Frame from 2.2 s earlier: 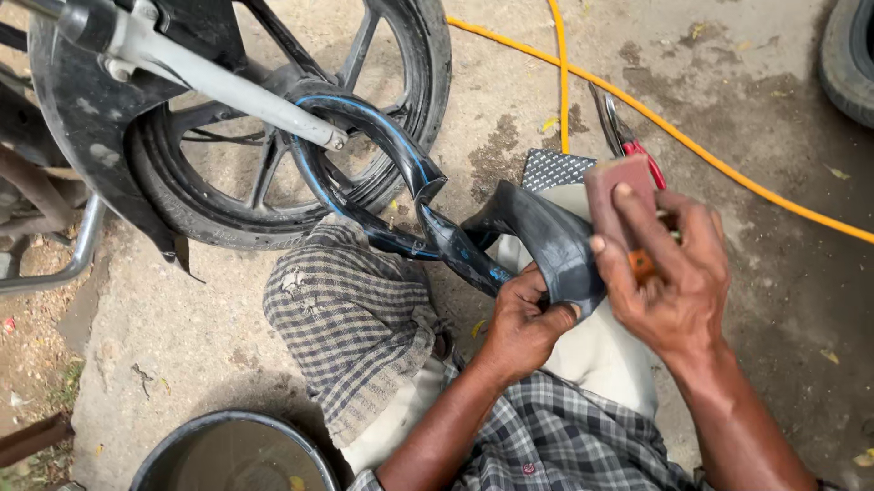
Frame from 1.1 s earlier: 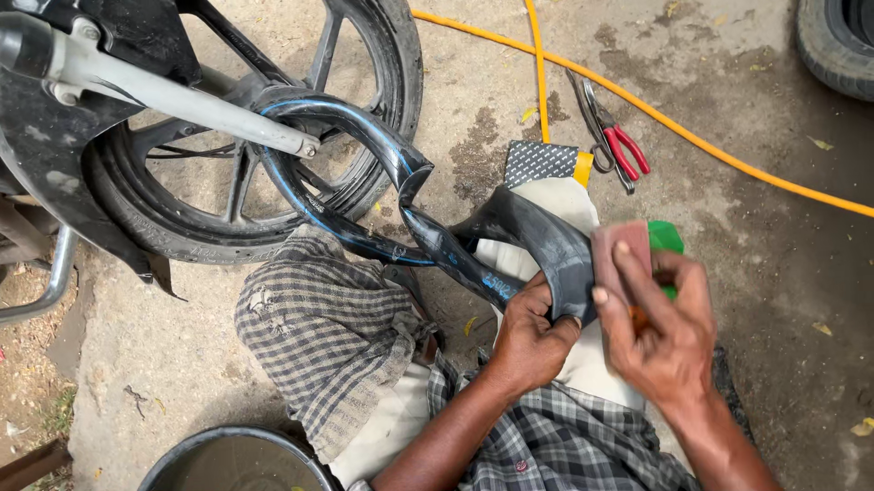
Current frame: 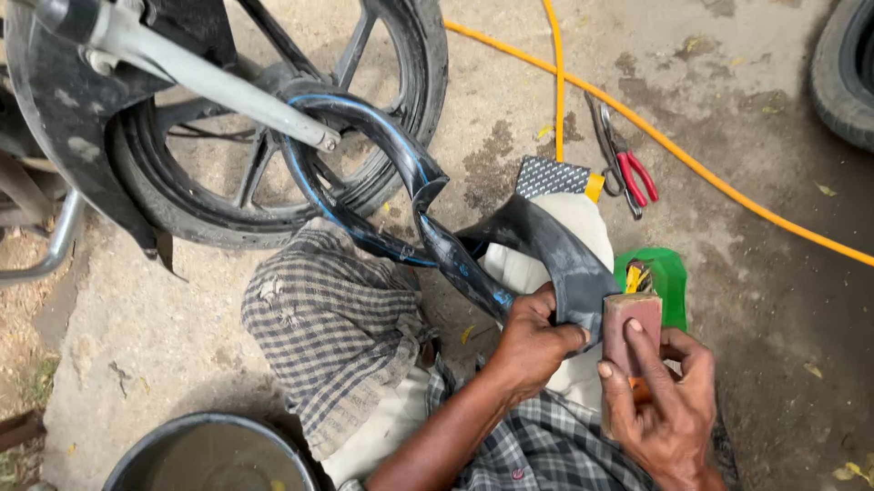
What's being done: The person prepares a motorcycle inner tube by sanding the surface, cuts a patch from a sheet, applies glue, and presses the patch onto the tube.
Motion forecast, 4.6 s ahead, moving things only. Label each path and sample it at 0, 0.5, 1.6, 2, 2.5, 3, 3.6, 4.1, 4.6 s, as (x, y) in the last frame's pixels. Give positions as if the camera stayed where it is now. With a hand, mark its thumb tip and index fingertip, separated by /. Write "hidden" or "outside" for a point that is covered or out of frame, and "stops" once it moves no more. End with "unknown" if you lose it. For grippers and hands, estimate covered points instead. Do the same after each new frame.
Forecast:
black inner tube with blue stripe: (533, 239) (533, 233) (492, 214) (359, 193) (327, 331) (325, 334) (338, 294) (360, 300) (343, 320)
reddish sanding block: (632, 341) (643, 291) (674, 216) (615, 236) (474, 267) (455, 295) (469, 260) (505, 248) (488, 287)
left hand: (591, 332)/(604, 297) (591, 325)/(608, 296) (531, 286)/(542, 249) (307, 71)/(351, 153) (308, 290)/(342, 297) (274, 307)/(267, 279) (387, 362)/(381, 328) (399, 360)/(401, 316) (426, 375)/(413, 340)
right hand: (616, 337)/(647, 295) (610, 310)/(634, 267) (670, 198)/(694, 157) (615, 225)/(623, 184) (471, 261)/(468, 218) (453, 288)/(444, 239) (470, 262)/(453, 210) (512, 242)/(497, 205) (483, 269)/(479, 235)

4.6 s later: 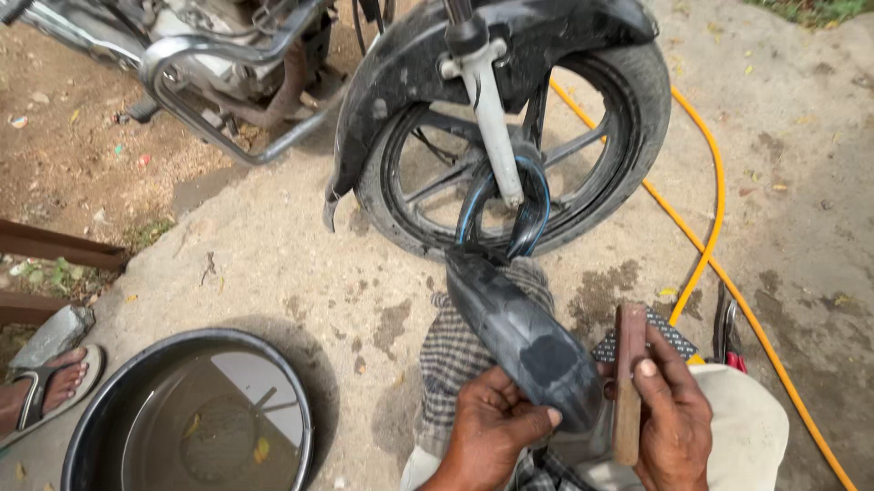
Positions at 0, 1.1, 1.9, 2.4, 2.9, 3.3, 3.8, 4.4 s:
black inner tube with blue stripe: (508, 314) (500, 282) (497, 283) (500, 287) (518, 305) (524, 298) (510, 302) (524, 303)
reddish sanding block: (630, 379) (588, 327) (585, 321) (584, 261) (636, 380) (641, 386) (605, 371) (669, 347)
left hand: (554, 411)/(555, 374) (565, 393)/(575, 386) (552, 395)/(557, 388) (552, 396)/(559, 383) (549, 418)/(556, 378) (540, 382)/(546, 372) (545, 342)/(567, 365) (548, 345)/(563, 368)
right hand: (648, 364)/(645, 333) (591, 373)/(604, 336) (578, 352)/(593, 313) (588, 313)/(607, 276) (642, 388)/(656, 348) (647, 386)/(661, 347) (580, 382)/(605, 338) (628, 341)/(668, 305)

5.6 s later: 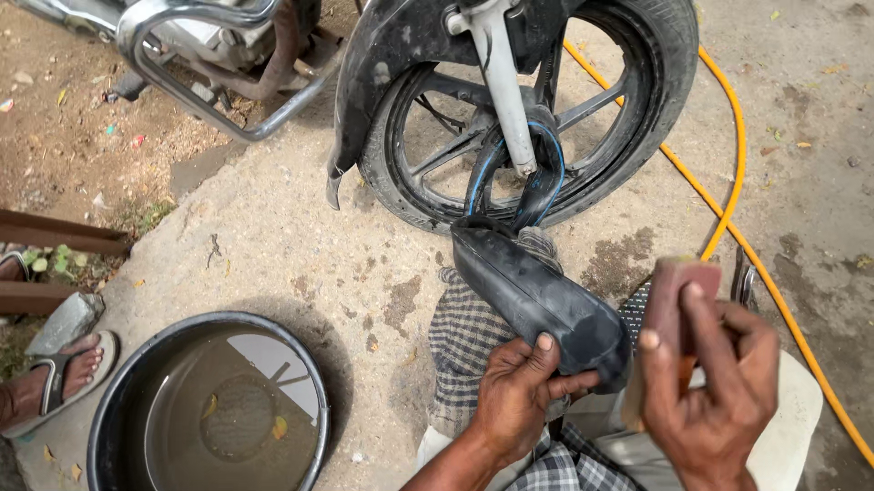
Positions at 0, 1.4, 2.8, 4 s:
reddish sanding block: (672, 327) (635, 363) (605, 289) (600, 293)
left hand: (544, 330)/(574, 343) (571, 390)/(572, 368) (567, 373)/(577, 365) (569, 375)/(579, 376)
right hand: (621, 327)/(657, 287) (640, 383)/(661, 344) (601, 352)/(618, 320) (584, 334)/(597, 297)

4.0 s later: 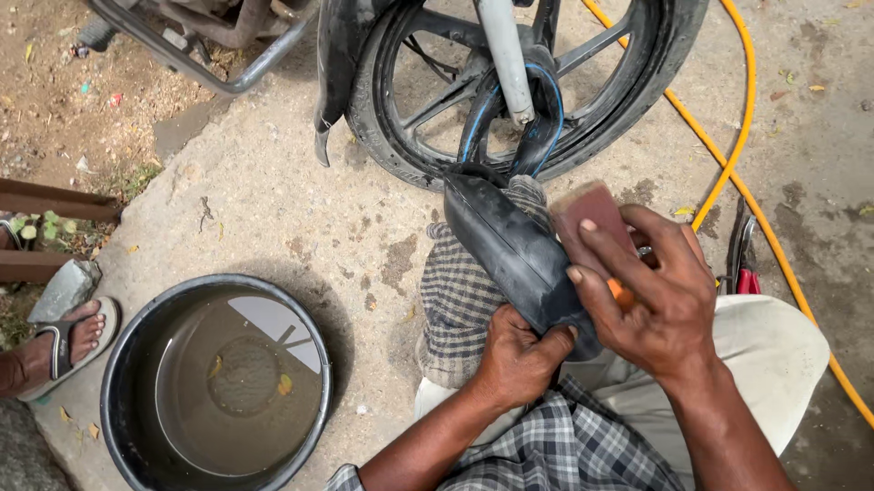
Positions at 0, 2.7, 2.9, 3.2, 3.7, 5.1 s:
black inner tube with blue stripe: (508, 248) (496, 255) (548, 290) stops
reddish sanding block: (595, 239) (634, 330) stops
grey printed patch sheet with yellow back: hidden hidden (686, 238) (628, 325) (718, 178) (477, 196)
left hand: (571, 332)/(581, 333) (491, 323)/(496, 328) (540, 358)/(539, 342) (624, 362)/(620, 312) (635, 190)/(654, 121) (482, 236)/(470, 187)

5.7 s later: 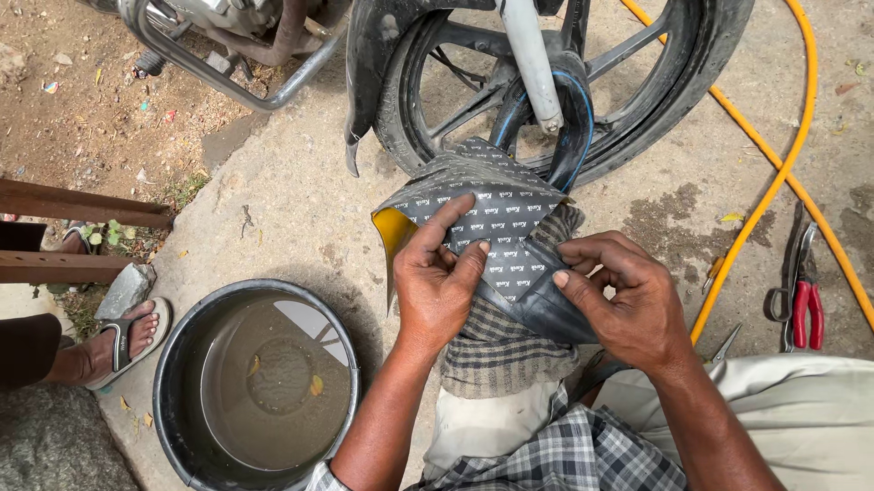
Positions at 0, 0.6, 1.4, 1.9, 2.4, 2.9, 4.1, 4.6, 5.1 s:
grey printed patch sheet with yellow back: (478, 218) (483, 219) (489, 218) (484, 222) (481, 220) outside (856, 368) (833, 340) (810, 330)
left hand: (485, 249)/(469, 200) (491, 246)/(477, 196) (492, 249)/(476, 199) (483, 255)/(465, 206) (476, 243)/(458, 191) (805, 222)/outside (757, 351)/(773, 335) (728, 352)/(738, 325) (738, 348)/(723, 319)
right hand: (564, 280)/(563, 254) (564, 272)/(559, 253) (566, 272)/(561, 256) (561, 292)/(555, 271) (578, 285)/(578, 256) outside (675, 357)/(683, 356) (689, 370)/(698, 371) (755, 398)/(760, 399)

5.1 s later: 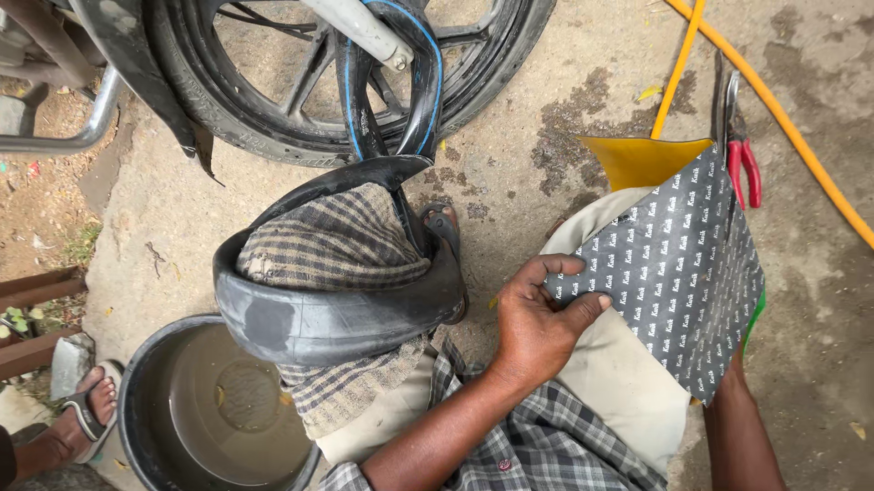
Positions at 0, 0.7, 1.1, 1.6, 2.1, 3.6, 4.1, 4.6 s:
grey printed patch sheet with yellow back: (672, 259) (633, 267) (622, 246) (620, 241) (622, 237) (629, 241) (634, 234) (624, 238)
scissors with lime-green handles: hidden (703, 387) (673, 354) (655, 334) (659, 331) (654, 321) (644, 303) (658, 283)
left hand: (601, 299)/(584, 267) (546, 294)/(544, 265) (546, 290)/(536, 263) (548, 289)/(537, 259) (548, 288)/(539, 256) (554, 291)/(543, 259) (559, 293)/(549, 259) (529, 270)/(516, 239)
right hand: (692, 297)/(698, 296) (716, 463)/(689, 420) (678, 418)/(656, 389) (648, 392)/(633, 361) (645, 389)/(636, 353) (637, 375)/(639, 350) (630, 358)/(630, 338) (646, 353)/(623, 319)

